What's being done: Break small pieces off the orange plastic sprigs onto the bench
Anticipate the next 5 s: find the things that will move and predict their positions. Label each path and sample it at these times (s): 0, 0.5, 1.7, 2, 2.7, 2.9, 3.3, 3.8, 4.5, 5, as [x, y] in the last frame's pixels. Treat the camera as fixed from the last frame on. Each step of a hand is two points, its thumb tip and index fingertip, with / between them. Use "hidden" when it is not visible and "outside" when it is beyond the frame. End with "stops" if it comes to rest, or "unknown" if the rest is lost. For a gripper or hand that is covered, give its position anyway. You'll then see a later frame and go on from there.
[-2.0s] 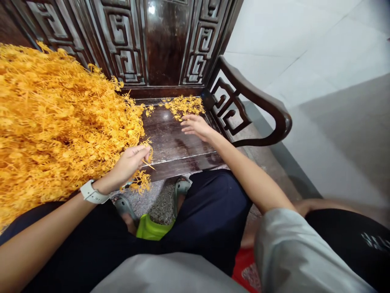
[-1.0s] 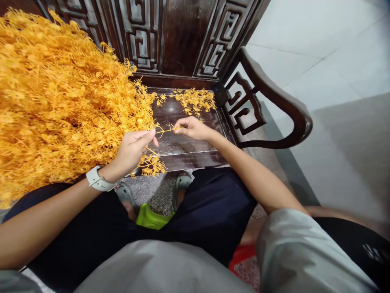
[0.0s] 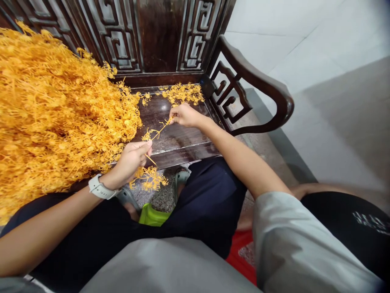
orange plastic sprig: [152, 151] [143, 159] [142, 145] [138, 139] [143, 143] [146, 147] [147, 142] [135, 147] [140, 148] [142, 147]
small orange plastic floret: [171, 120] [187, 123] hidden hidden hidden hidden hidden hidden hidden hidden
small orange plastic floret: hidden hidden hidden [167, 112] [175, 124] [178, 120] [176, 114] [189, 114] stops
left hand: [154, 141]/[148, 157] [140, 139]/[142, 151] [128, 127]/[135, 135] [125, 126]/[136, 131] [132, 130]/[140, 135] [143, 137]/[150, 142] [150, 135]/[153, 144] [137, 132]/[139, 144] [142, 134]/[146, 145] [145, 135]/[147, 146]
right hand: [172, 121]/[172, 122] [185, 132]/[184, 128] [174, 111]/[172, 110] [168, 122]/[165, 124] [170, 125]/[171, 124] [177, 119]/[176, 118] [172, 109]/[178, 111] [187, 141]/[186, 138] [181, 134]/[185, 133] [191, 94]/[191, 96]

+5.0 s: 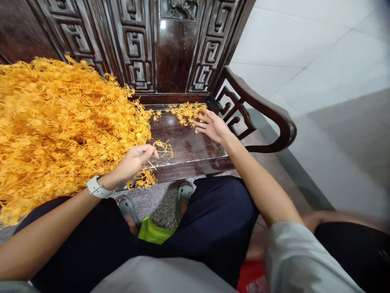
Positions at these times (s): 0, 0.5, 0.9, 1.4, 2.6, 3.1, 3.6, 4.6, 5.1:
orange plastic sprig: [152, 160] [159, 156] [164, 158] [169, 150] [152, 143] [160, 141] [166, 149] [175, 135] [177, 133]
left hand: [157, 149]/[157, 159] [161, 153]/[164, 160] [162, 158]/[156, 167] [164, 161]/[160, 171] [139, 125]/[147, 122] [157, 144]/[156, 130] [161, 142]/[155, 146] [164, 154]/[158, 159] [171, 157]/[161, 160]
right hand: [199, 115]/[199, 116] [176, 138]/[168, 139] [172, 149]/[172, 152] [183, 115]/[189, 122] [171, 143]/[171, 146] [156, 146]/[161, 148] [160, 151]/[166, 149] [181, 136]/[181, 138] [183, 129]/[179, 130]

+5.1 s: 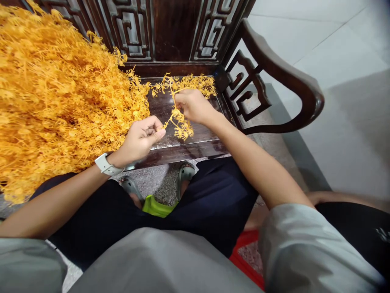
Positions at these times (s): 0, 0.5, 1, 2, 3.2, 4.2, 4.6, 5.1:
orange plastic sprig: [176, 110] [195, 112] [190, 118] [160, 126] [157, 131] [138, 123] stops
small orange plastic floret: [165, 126] [160, 143] hidden hidden hidden hidden hidden hidden
small orange plastic floret: hidden hidden hidden hidden hidden [203, 108] [191, 117] [202, 96]
left hand: [169, 137]/[158, 141] [161, 151]/[154, 151] [168, 132]/[173, 120] [161, 116]/[153, 119] [154, 110]/[148, 117] [129, 99]/[126, 110] [128, 88]/[132, 113] [129, 98]/[129, 118]
right hand: [184, 105]/[179, 107] [199, 114]/[196, 114] [196, 124]/[191, 126] [161, 128]/[162, 119] [160, 128]/[163, 127] [201, 113]/[204, 113] [188, 120]/[196, 121] [193, 97]/[198, 93]

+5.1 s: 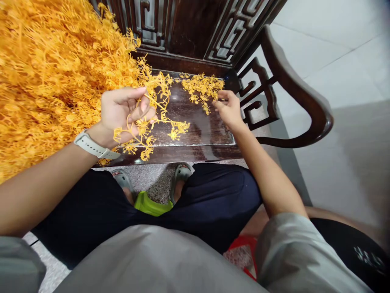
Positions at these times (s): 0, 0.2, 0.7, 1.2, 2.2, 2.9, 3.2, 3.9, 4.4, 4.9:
orange plastic sprig: [154, 116] [158, 121] [160, 124] [161, 128] [158, 119] [156, 120] [157, 120] [154, 115] [161, 116] [160, 137]
small orange plastic floret: hidden hidden hidden [182, 107] [205, 105] hidden hidden hidden hidden hidden
left hand: [145, 86]/[143, 110] [153, 96]/[148, 118] [165, 102]/[155, 123] [170, 102]/[160, 128] [152, 88]/[151, 115] [145, 93]/[150, 113] [145, 94]/[150, 114] [129, 83]/[134, 105] [144, 92]/[150, 113] [155, 101]/[148, 124]
right hand: [207, 97]/[211, 93] [190, 110]/[186, 115] [173, 121]/[180, 123] [178, 114]/[180, 116] [202, 114]/[201, 113] unknown

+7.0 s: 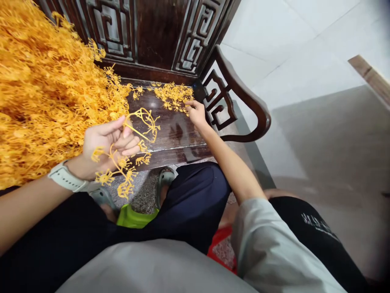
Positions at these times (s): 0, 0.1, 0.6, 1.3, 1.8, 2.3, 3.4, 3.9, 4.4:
orange plastic sprig: [134, 146] [127, 141] [116, 133] [120, 130] [124, 125] hidden [131, 135] [126, 142] [129, 147]
small orange plastic floret: hidden hidden hidden [151, 131] [158, 120] [186, 121] hidden hidden hidden
small orange plastic floret: hidden hidden hidden hidden hidden hidden [146, 131] [146, 137] [155, 148]
left hand: [123, 120]/[122, 138] [117, 114]/[118, 132] [90, 100]/[97, 115] [100, 101]/[102, 117] [109, 98]/[111, 115] unknown
right hand: [186, 107]/[184, 104] [183, 109]/[181, 107] [139, 142]/[129, 140] [152, 139]/[157, 142] [157, 123]/[161, 128] [184, 126]/[185, 125] [142, 139]/[147, 133] [137, 147]/[143, 140] [147, 157]/[149, 153]

